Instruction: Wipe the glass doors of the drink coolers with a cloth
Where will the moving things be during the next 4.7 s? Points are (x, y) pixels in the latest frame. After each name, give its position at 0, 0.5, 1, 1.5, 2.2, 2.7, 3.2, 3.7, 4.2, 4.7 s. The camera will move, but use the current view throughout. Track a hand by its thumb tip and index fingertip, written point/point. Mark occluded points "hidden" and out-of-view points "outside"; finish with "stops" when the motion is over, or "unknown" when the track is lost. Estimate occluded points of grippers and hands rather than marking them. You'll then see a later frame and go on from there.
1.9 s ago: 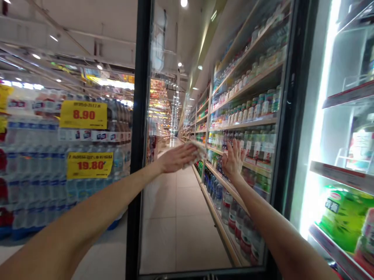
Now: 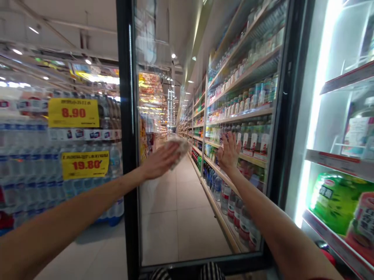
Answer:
crumpled white cloth: (179, 149) (183, 161) (209, 132) (199, 139) (205, 149) (217, 158) (231, 160) (238, 167) (248, 172) (255, 178)
left hand: (168, 161)/(178, 153) (174, 168)/(185, 161) (200, 145)/(210, 135) (196, 154)/(197, 135) (181, 155)/(179, 139) (181, 157)/(179, 141) (181, 157)/(179, 142) (181, 165)/(180, 150) (181, 168)/(181, 152) (180, 171)/(181, 155)
right hand: (220, 147)/(222, 136) (221, 148)/(222, 136) (233, 153)/(236, 140) (192, 147)/(194, 133) (205, 157)/(201, 146) (214, 166)/(213, 155) (224, 165)/(226, 154) (231, 172)/(234, 161) (236, 175)/(244, 165) (245, 178)/(255, 170)

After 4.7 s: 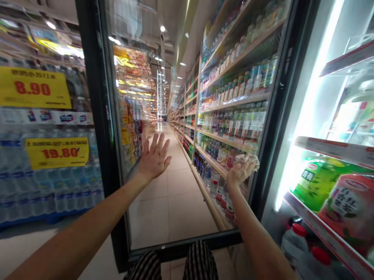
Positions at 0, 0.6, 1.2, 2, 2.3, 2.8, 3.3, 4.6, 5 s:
crumpled white cloth: (246, 163) (199, 167) (197, 178) (199, 181) (242, 177) (244, 167) (235, 153) (231, 127) (236, 119)
left hand: (169, 157)/(169, 140) (168, 163)/(170, 147) (166, 171)/(170, 156) (163, 180)/(170, 168) stops
right hand: (236, 164)/(247, 156) (198, 176)/(198, 164) (197, 188)/(193, 177) (198, 191)/(197, 178) (231, 181)/(241, 172) (234, 171)/(244, 161) (226, 160)/(234, 149) (219, 136)/(226, 124) (224, 126)/(232, 114)

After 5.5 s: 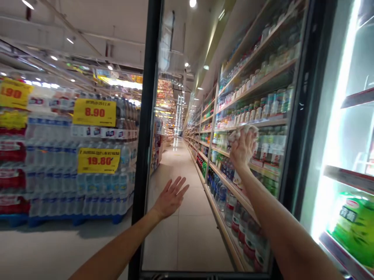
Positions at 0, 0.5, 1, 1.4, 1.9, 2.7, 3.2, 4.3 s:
crumpled white cloth: (244, 136) (181, 128) (184, 158) (195, 176) (208, 175) (233, 178) (230, 166) (215, 154)
left hand: (182, 198)/(189, 187) (165, 215)/(174, 206) (149, 210)/(158, 199) (158, 205)/(164, 194) (180, 180)/(185, 169) (186, 177)/(189, 164) stops
right hand: (231, 142)/(237, 130) (176, 140)/(173, 127) (180, 175)/(176, 163) (192, 190)/(187, 180) (204, 190)/(203, 178) (227, 189)/(228, 177) (226, 176)/(226, 163) (215, 163)/(210, 151)

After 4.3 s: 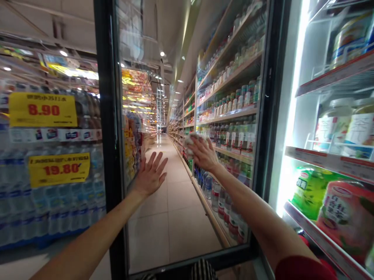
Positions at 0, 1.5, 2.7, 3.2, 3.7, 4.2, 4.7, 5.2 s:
crumpled white cloth: (195, 145) (214, 132) (189, 152) (186, 149) (164, 131) (158, 124) (142, 117) (166, 132)
left hand: (165, 172)/(168, 158) (163, 173)/(167, 159) (185, 161)/(194, 158) (180, 159)/(190, 156) (167, 142)/(175, 135) (164, 137)/(169, 128) (154, 133)/(158, 123) (168, 145)/(175, 137)
right hand: (195, 154)/(189, 143) (206, 143)/(208, 130) (203, 157)/(205, 144) stops

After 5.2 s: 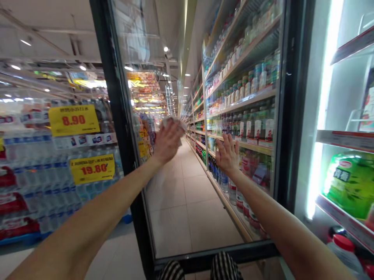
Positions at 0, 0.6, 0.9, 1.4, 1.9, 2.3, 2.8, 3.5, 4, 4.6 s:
crumpled white cloth: (174, 128) (197, 171) (182, 131) (199, 154) (202, 164) (195, 163) (179, 160) (170, 148) (188, 158) (187, 130)
left hand: (178, 142)/(183, 133) (190, 169)/(197, 164) (181, 141)/(190, 133) (191, 160)/(202, 158) (193, 166)/(203, 164) (187, 170)/(198, 169) (174, 170)/(184, 166) (171, 161)/(179, 153) (181, 165)/(191, 160) (186, 143)/(195, 137)

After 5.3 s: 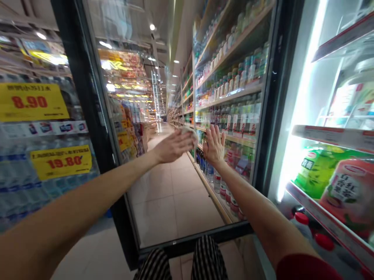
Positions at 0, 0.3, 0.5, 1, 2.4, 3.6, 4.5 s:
crumpled white cloth: (162, 105) (156, 98) (189, 150) (170, 124) (244, 117) (202, 154) (192, 170)
right hand: (205, 143)/(206, 129) (205, 143)/(207, 128) (206, 143)/(207, 128) (164, 136)/(161, 121) (229, 121)/(232, 110) (204, 162)/(201, 152) (196, 178)/(192, 169)

